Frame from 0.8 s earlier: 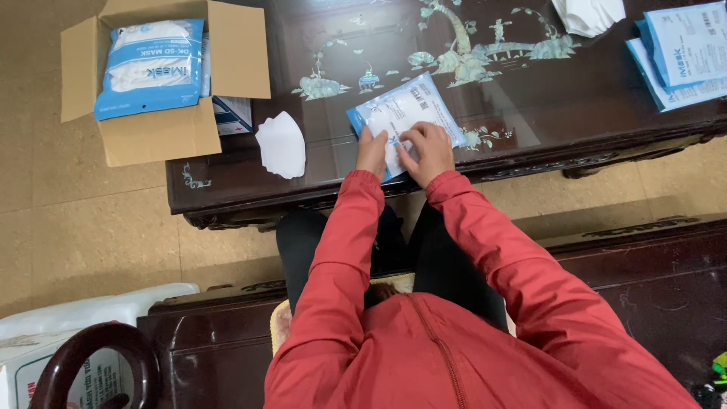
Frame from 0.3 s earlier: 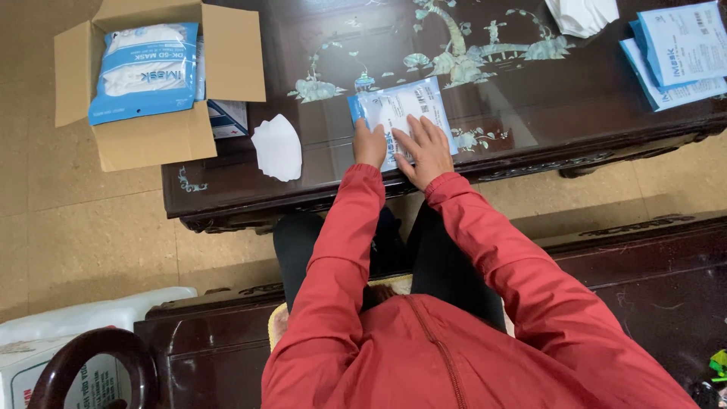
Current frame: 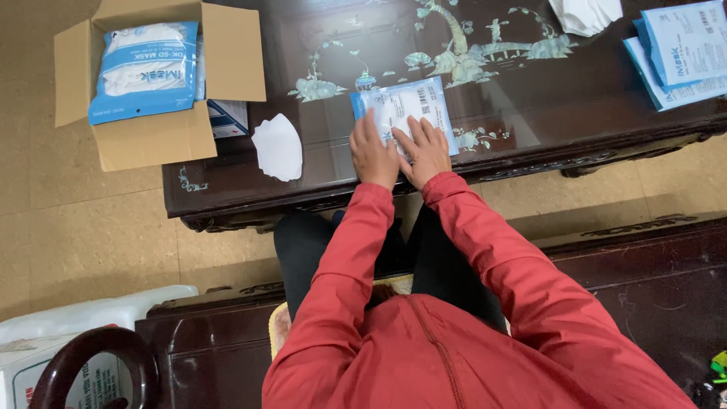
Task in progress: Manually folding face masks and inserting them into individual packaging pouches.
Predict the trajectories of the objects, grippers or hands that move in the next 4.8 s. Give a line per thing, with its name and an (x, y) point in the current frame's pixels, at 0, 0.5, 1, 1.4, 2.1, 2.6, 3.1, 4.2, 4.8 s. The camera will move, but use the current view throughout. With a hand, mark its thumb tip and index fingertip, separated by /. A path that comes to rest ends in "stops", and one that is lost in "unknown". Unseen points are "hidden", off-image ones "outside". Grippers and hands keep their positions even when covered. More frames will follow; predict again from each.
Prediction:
blue and white mask pouch: (403, 122) (405, 123) (404, 126) (404, 125) (415, 113) stops
white folded face mask: (278, 147) (278, 147) (278, 147) (278, 143) (287, 141) (390, 158) (402, 167) (392, 168) (393, 196)
left hand: (390, 144)/(370, 110) (399, 168)/(400, 143) (319, 165)/(306, 146) (306, 162)/(286, 152) (284, 143)/(281, 139) (355, 152)/(359, 148) (396, 185)/(393, 175) (379, 179)/(369, 169) (390, 193)/(388, 175)
right hand: (397, 155)/(393, 130) (407, 163)/(403, 141) (404, 164)/(399, 141) (403, 163)/(399, 140) (411, 153)/(410, 127) (407, 140)/(406, 127) (418, 166)/(425, 154) (400, 176)/(406, 164) (401, 180)/(396, 169)

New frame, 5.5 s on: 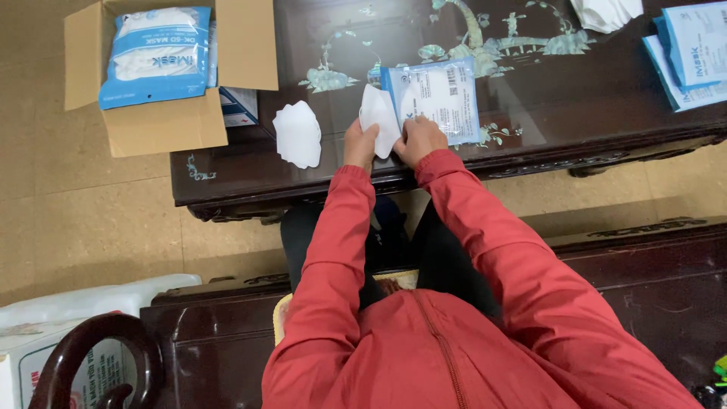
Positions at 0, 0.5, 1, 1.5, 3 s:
blue and white mask pouch: (431, 105) (430, 104) (428, 102) (421, 104) (423, 119)
left hand: (380, 124)/(373, 114) (389, 124)/(373, 113) (389, 124)/(368, 118) (389, 111)/(377, 112) (403, 124)/(387, 105)
right hand: (402, 138)/(408, 139) (402, 136)/(407, 138) (399, 139)/(404, 141) (396, 144)/(401, 144) (407, 146)/(416, 112)

